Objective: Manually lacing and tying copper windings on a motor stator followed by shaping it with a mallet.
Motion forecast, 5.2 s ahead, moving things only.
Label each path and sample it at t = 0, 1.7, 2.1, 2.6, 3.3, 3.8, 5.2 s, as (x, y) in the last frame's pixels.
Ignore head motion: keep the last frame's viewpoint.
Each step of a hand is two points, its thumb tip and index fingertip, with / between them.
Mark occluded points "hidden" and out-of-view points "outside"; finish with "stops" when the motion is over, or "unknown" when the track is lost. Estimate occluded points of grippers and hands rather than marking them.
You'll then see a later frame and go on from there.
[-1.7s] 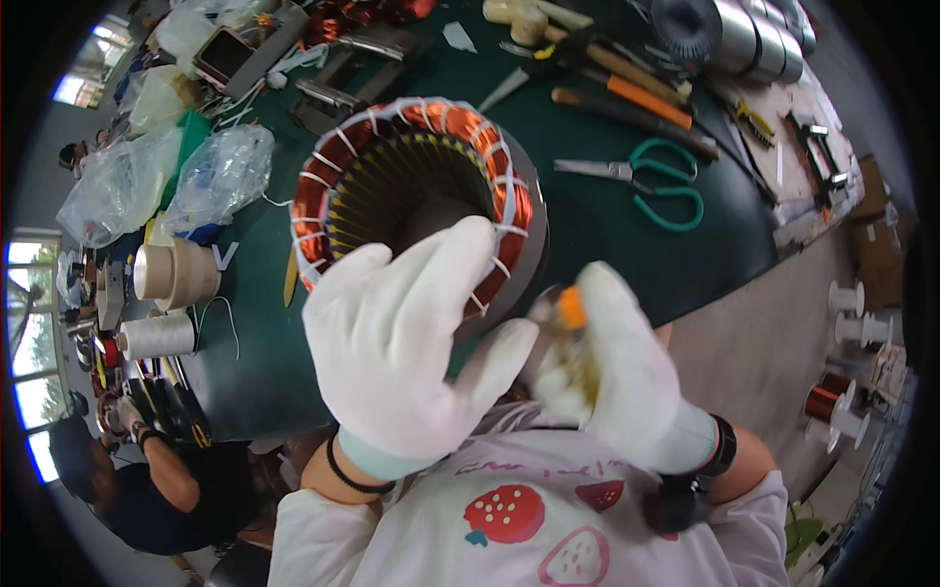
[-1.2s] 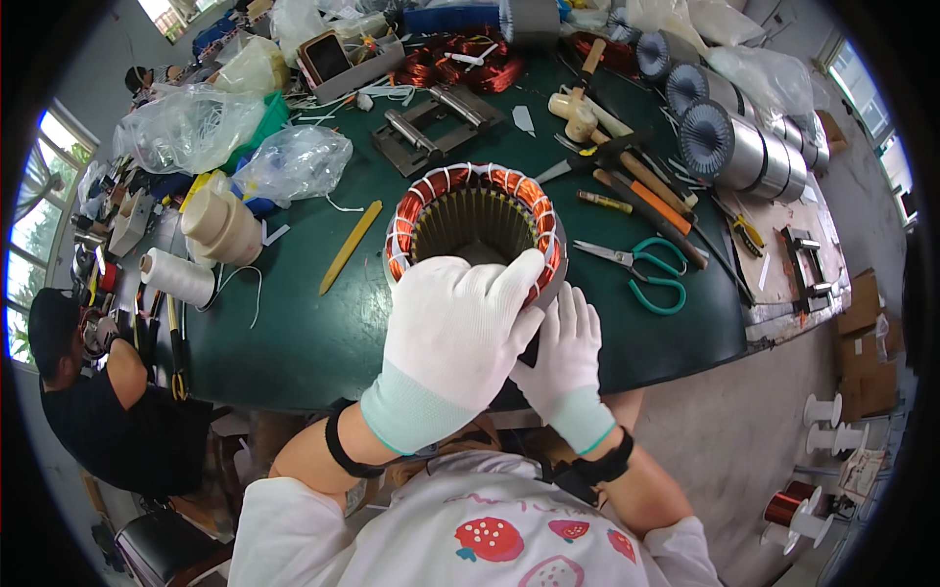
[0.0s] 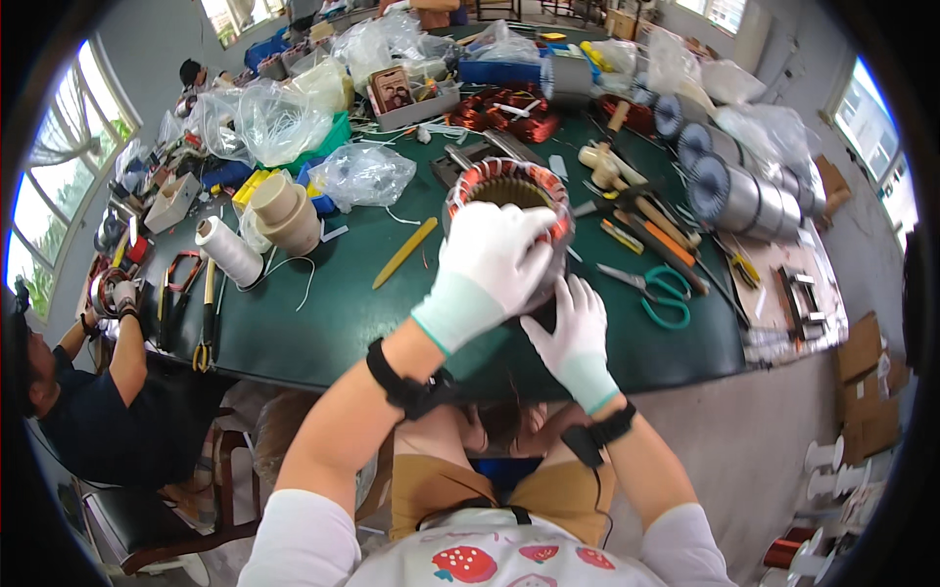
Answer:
motor stator with copper windings: (508, 227) (476, 257) (546, 239) (507, 238) stops
wooden mallet: (639, 203) (639, 203) (639, 203) (639, 203) (639, 203) (639, 203) (653, 71)
round white base plate: (503, 306) (503, 306) (484, 302) (442, 172) stops
left hand: (539, 247)/(547, 224) (437, 196)/(442, 234) (498, 301)/(516, 313) (429, 214)/(438, 183) (446, 131)/(462, 140) (490, 196)/(500, 164) (499, 272)/(420, 196)
right hand: (530, 321)/(564, 277) (539, 184)/(508, 199) (508, 225)/(537, 228) (531, 208)/(511, 212) (533, 176)/(521, 172) (714, 303)/(700, 304) (686, 139)/(679, 156)

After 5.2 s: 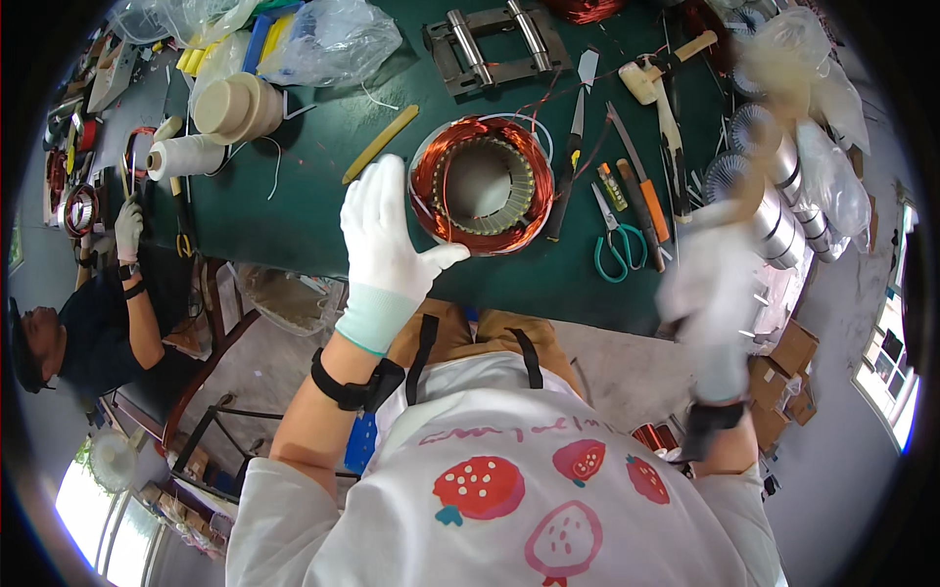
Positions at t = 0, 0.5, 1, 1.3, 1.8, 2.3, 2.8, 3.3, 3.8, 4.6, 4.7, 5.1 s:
wooden mallet: (764, 132) (551, 182) (545, 236) (550, 212) (587, 106) (610, 187) (624, 145) stops
left hand: (465, 249)/(397, 161) (472, 265)/(407, 166) (455, 256)/(422, 136) (443, 236)/(402, 172) (446, 207)/(425, 151) (436, 203)/(425, 146) (454, 104)/(479, 112) (281, 73)/(332, 59) (376, 390)/(374, 372) (398, 296)/(397, 281) (400, 293)/(401, 278) (366, 263)/(368, 251)
right hand: (717, 233)/(697, 234) (598, 263)/(590, 278) (602, 307)/(616, 288) (639, 248)/(658, 224) (648, 223)/(666, 209) (670, 199)/(674, 180) (542, 294)/(559, 221) (588, 160)/(556, 165) (664, 251)/(643, 248) (602, 278)/(590, 272) (603, 281)/(590, 274) (568, 269)/(555, 263)

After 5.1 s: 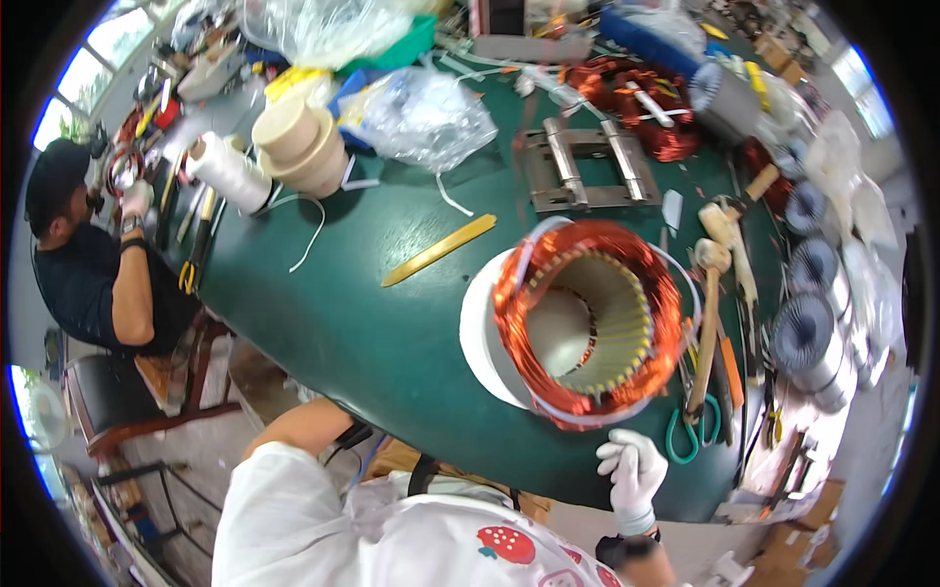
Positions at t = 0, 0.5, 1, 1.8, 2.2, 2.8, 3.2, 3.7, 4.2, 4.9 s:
motor stator with copper windings: (585, 323) (585, 323) (551, 262) (523, 336) (528, 326) (524, 329) (491, 314) (490, 306) (543, 364) (543, 364)
white insulation paper strip: hidden (772, 478) (772, 478) (772, 478) (772, 478) (772, 478) (772, 478) (769, 465) (772, 477) (614, 533)
left hand: (376, 405)/(382, 391) (426, 462)/(444, 457) (488, 206)/(505, 209) (419, 266)/(458, 251) (431, 264)/(455, 245) (430, 276)/(442, 243) (437, 281)/(443, 243) (432, 245)/(443, 214) (347, 366)/(359, 313) (602, 504)/(599, 493)
right hand: (630, 446)/(614, 439) (607, 418)/(640, 395) (632, 299)/(619, 279) (607, 358)/(601, 335) (614, 370)/(601, 350) (613, 374)/(612, 349) (764, 471)/(774, 461) (748, 452)/(766, 437) (758, 453)/(766, 447) (608, 508)/(600, 485)

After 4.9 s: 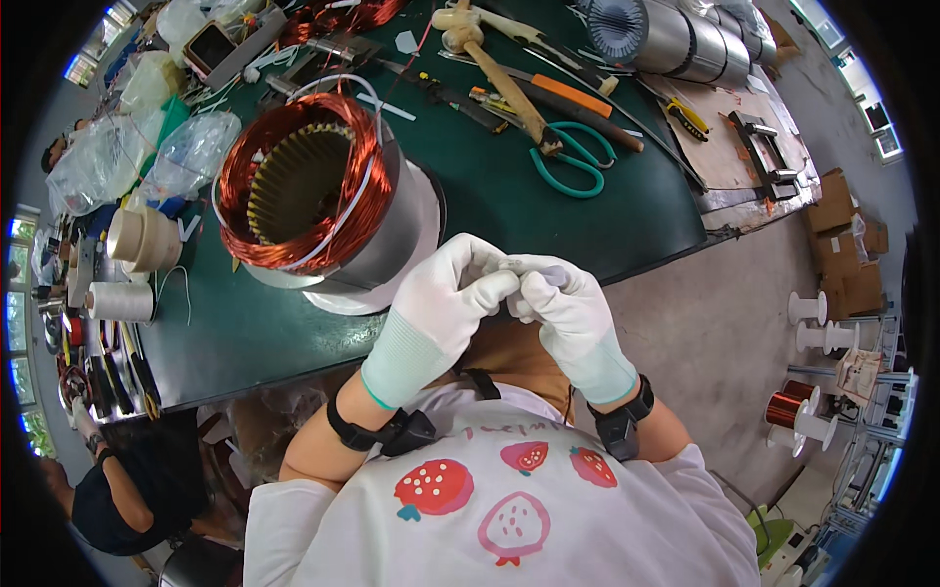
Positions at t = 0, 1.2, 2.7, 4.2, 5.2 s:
long thin metal rod: (646, 132) (598, 95) (464, 335) (549, 216) (493, 234)
white insulation paper strip: (514, 276) (416, 364) (337, 151) (377, 275) (420, 190)
left hand: (510, 275)/(506, 271) (400, 364)/(399, 356) (325, 142)/(330, 134) (325, 257)/(336, 247) (380, 222)/(407, 215)
right hand: (527, 277)/(502, 264) (636, 113)/(630, 102) (549, 443)/(520, 368) (627, 290)/(600, 249) (622, 280)/(568, 233)

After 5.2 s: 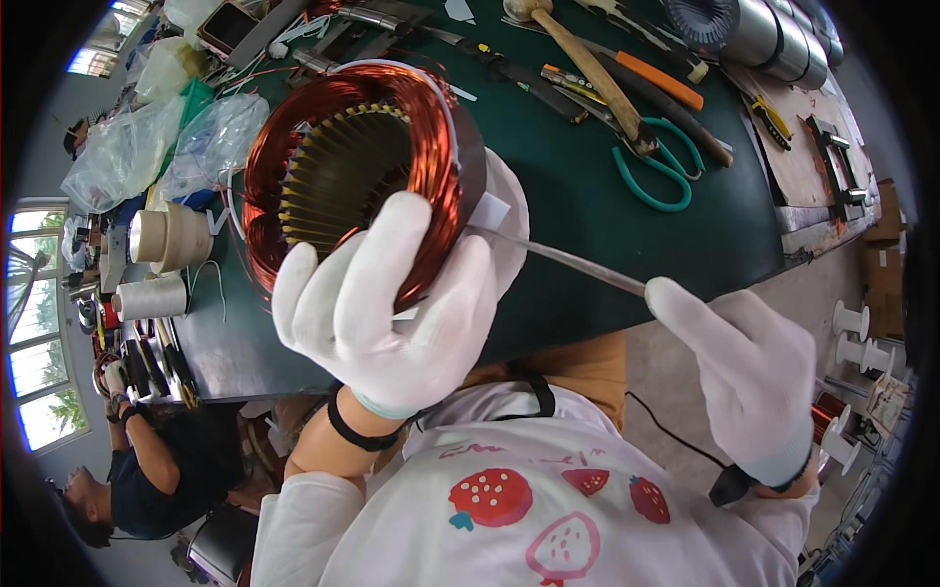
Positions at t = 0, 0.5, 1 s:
long thin metal rod: (573, 263) (515, 222) (510, 213)
white insulation paper strip: (489, 213) (498, 207) (433, 249)
left hand: (437, 248)/(474, 251) (451, 247)/(470, 245) (483, 363)/(508, 332)
right hand: (714, 341)/(668, 286) (649, 292)/(570, 227) (666, 286)/(598, 217)

